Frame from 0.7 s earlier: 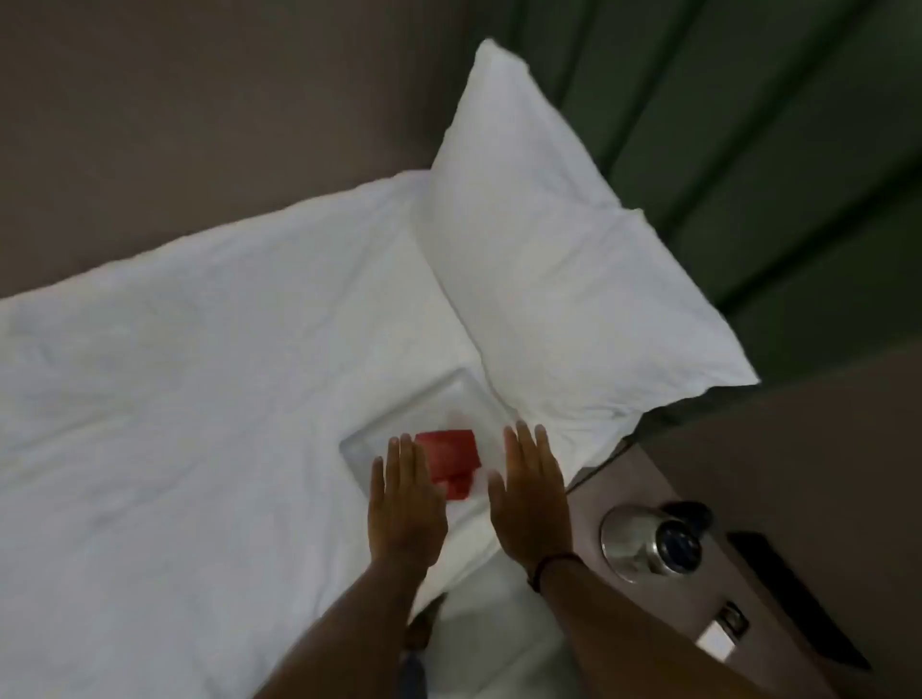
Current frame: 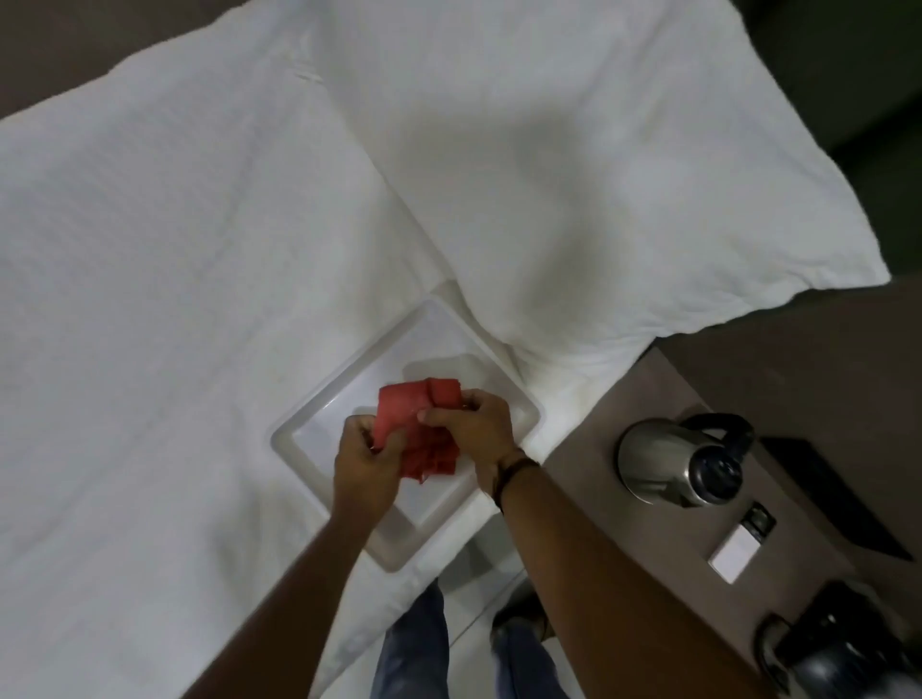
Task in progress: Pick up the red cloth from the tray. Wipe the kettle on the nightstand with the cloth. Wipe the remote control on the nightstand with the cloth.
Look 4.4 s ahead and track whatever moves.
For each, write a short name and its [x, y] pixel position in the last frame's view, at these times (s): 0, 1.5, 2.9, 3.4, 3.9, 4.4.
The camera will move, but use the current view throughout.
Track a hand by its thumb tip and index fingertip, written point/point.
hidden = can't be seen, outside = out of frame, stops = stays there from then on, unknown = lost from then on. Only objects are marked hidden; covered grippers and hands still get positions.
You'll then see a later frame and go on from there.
red cloth: [418, 425] [746, 471] [738, 487] [752, 427] [762, 511] [838, 633]
left hand: [396, 429]/[386, 428] [751, 479]/[710, 441] [726, 481]/[688, 433] [735, 509]/[695, 431] [739, 506]/[700, 434] [784, 610]/[763, 539]
right hand: [418, 419]/[437, 402] [714, 484]/[727, 445] [700, 500]/[720, 461] [746, 427]/[748, 404] [746, 509]/[758, 484] [844, 633]/[849, 615]

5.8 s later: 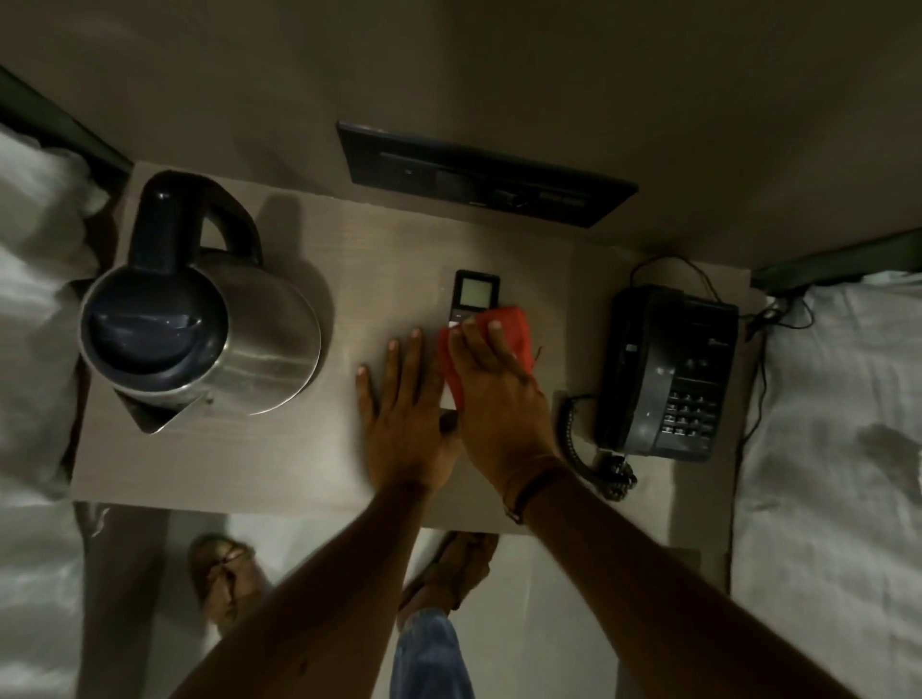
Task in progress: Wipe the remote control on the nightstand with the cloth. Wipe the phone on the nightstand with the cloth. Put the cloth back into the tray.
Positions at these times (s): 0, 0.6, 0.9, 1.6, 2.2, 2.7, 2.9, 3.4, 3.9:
red cloth: [487, 353] [488, 393] [632, 422] [674, 383] [794, 437] [707, 414] [691, 456] [721, 624] outside
left hand: [470, 406]/[428, 339] [468, 405]/[428, 349] [537, 448]/[450, 354] [658, 429]/[612, 356] [670, 459]/[607, 356] [670, 448]/[604, 355] [658, 449]/[601, 354] [688, 507]/[666, 420] unknown
right hand: [454, 407]/[457, 324] [467, 416]/[450, 380] [616, 417]/[612, 380] [655, 424]/[658, 359] [809, 429]/[790, 399] [667, 439]/[695, 387] [655, 491]/[676, 437] [759, 611]/[720, 550] outside

